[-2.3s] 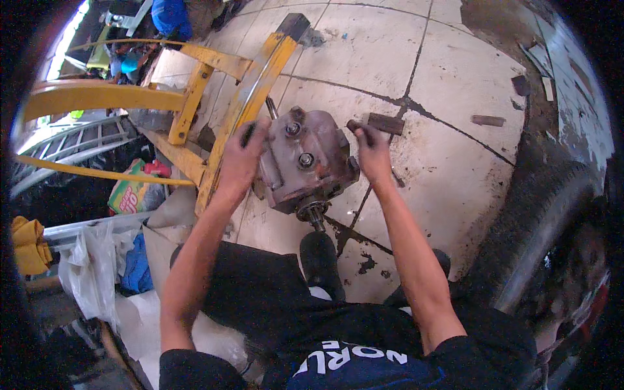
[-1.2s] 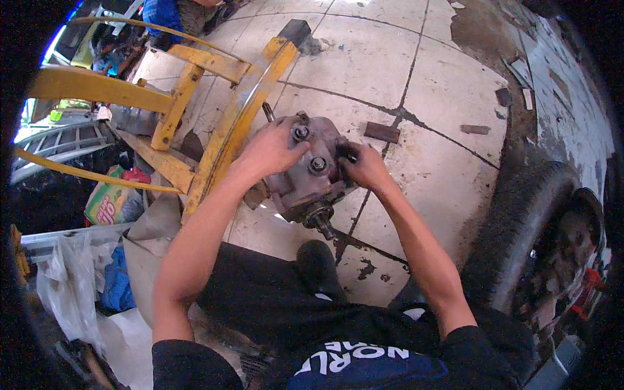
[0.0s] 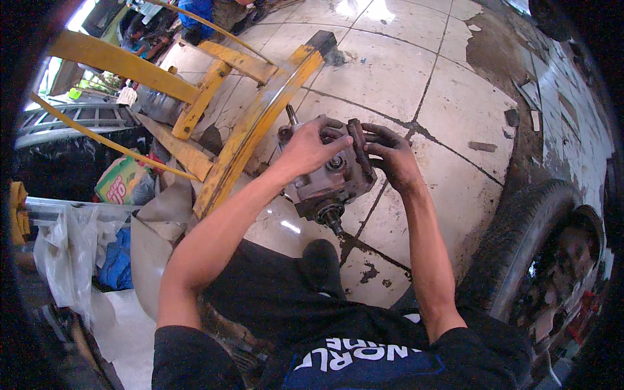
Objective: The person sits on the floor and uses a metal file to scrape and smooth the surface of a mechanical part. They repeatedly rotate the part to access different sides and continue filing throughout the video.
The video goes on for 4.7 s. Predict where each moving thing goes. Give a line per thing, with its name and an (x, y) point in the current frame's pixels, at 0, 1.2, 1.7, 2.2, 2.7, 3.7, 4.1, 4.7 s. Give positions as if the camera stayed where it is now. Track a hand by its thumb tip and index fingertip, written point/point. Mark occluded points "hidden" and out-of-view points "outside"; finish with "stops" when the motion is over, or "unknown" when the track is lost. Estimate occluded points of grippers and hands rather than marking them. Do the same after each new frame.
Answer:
left hand: (352, 142)/(335, 126) (334, 151)/(302, 117) (338, 185)/(310, 122) (339, 183)/(315, 122) (349, 181)/(315, 122) (343, 177)/(315, 123) stops
right hand: (368, 146)/(363, 129) (354, 156)/(357, 148) (356, 158)/(360, 156) (353, 153)/(357, 150) (355, 154)/(360, 154) (354, 160)/(357, 155) (356, 157)/(357, 152) (353, 150)/(357, 148)

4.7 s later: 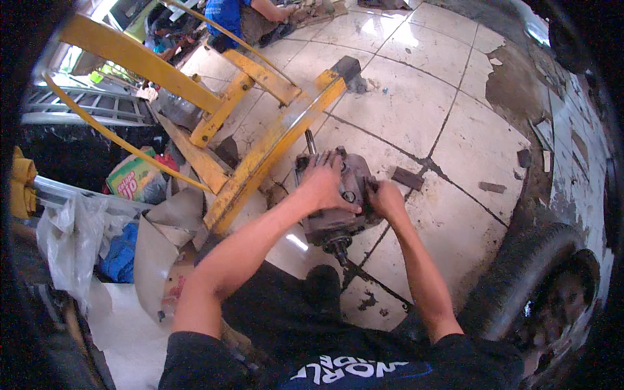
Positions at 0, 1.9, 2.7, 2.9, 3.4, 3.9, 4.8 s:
dark narrow abrasive file: (371, 185) (373, 181) (374, 188) (379, 182) (380, 174) (380, 170) (374, 181)
left hand: (355, 212)/(334, 153) (357, 211)/(334, 154) (355, 211)/(333, 167) (359, 204)/(336, 174) (352, 150)/(327, 140) (333, 136)/(319, 126) (359, 159)/(361, 151)

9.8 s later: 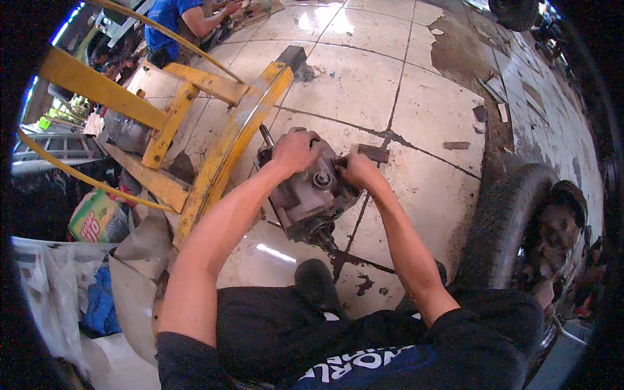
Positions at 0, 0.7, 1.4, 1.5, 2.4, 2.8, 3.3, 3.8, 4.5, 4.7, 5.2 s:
dark narrow abrasive file: (340, 164) (346, 155) (344, 155) (345, 156) (343, 154) (341, 154) (343, 154) (339, 155) (345, 150) (341, 152) (338, 150)
right hand: (343, 166)/(343, 164) (346, 160)/(352, 159) (339, 161)/(344, 159) (342, 159)/(343, 156) (337, 159)/(341, 157) (335, 156)/(340, 156) (338, 157)/(345, 155) (333, 156)/(342, 156) (336, 154)/(341, 152) (335, 158)/(340, 156) (334, 155)/(337, 151)

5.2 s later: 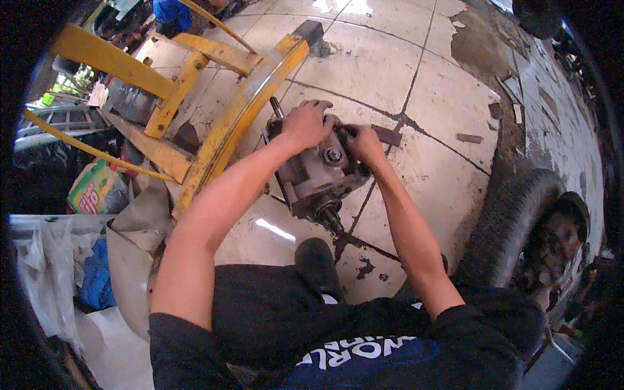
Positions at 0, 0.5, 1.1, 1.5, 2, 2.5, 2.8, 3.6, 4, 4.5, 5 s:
dark narrow abrasive file: (349, 131) (354, 135) (353, 133) (355, 132) (348, 129) (353, 133) (355, 127) (350, 124) (355, 131) (343, 134) (393, 158)
left hand: (333, 118)/(328, 105) (332, 121)/(329, 107) (332, 120)/(329, 106) (329, 120)/(325, 107) (331, 119)/(330, 105) (332, 119)/(328, 106) (334, 122)/(331, 107) (333, 120)/(331, 106) (336, 119)/(332, 105) (330, 121)/(327, 106) (315, 106)/(304, 95)
right hand: (344, 135)/(347, 131) (348, 142)/(350, 136) (350, 140)/(352, 133) (342, 138)/(344, 137) (343, 132)/(345, 130) (347, 135)/(348, 130) (347, 130)/(350, 128) (346, 129)/(348, 126) (349, 136)/(350, 130) (343, 139)/(342, 131) (391, 148)/(395, 148)

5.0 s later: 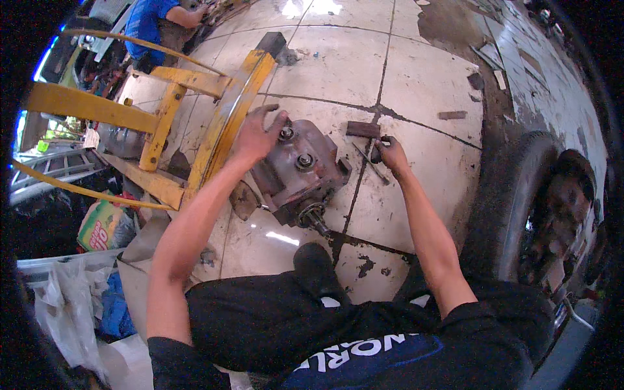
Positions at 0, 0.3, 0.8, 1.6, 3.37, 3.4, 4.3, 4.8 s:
folded brown sandpaper sheet: (451, 115) (451, 115) (451, 115) (452, 117) (317, 124) (318, 124) (308, 129) (303, 131)
left hand: (284, 115)/(274, 106) (276, 99)/(262, 101) (291, 104)/(277, 123) (328, 119)/(311, 109) (307, 135)/(292, 127) (305, 133)/(291, 124) (295, 114)/(284, 139) (280, 112)/(267, 126)
right hand: (376, 140)/(380, 139) (374, 145)/(379, 145) (378, 133)/(382, 123) (441, 122)/(442, 116) (328, 128)/(324, 111) (330, 126)/(326, 109) (324, 135)/(319, 113) (327, 132)/(320, 110)

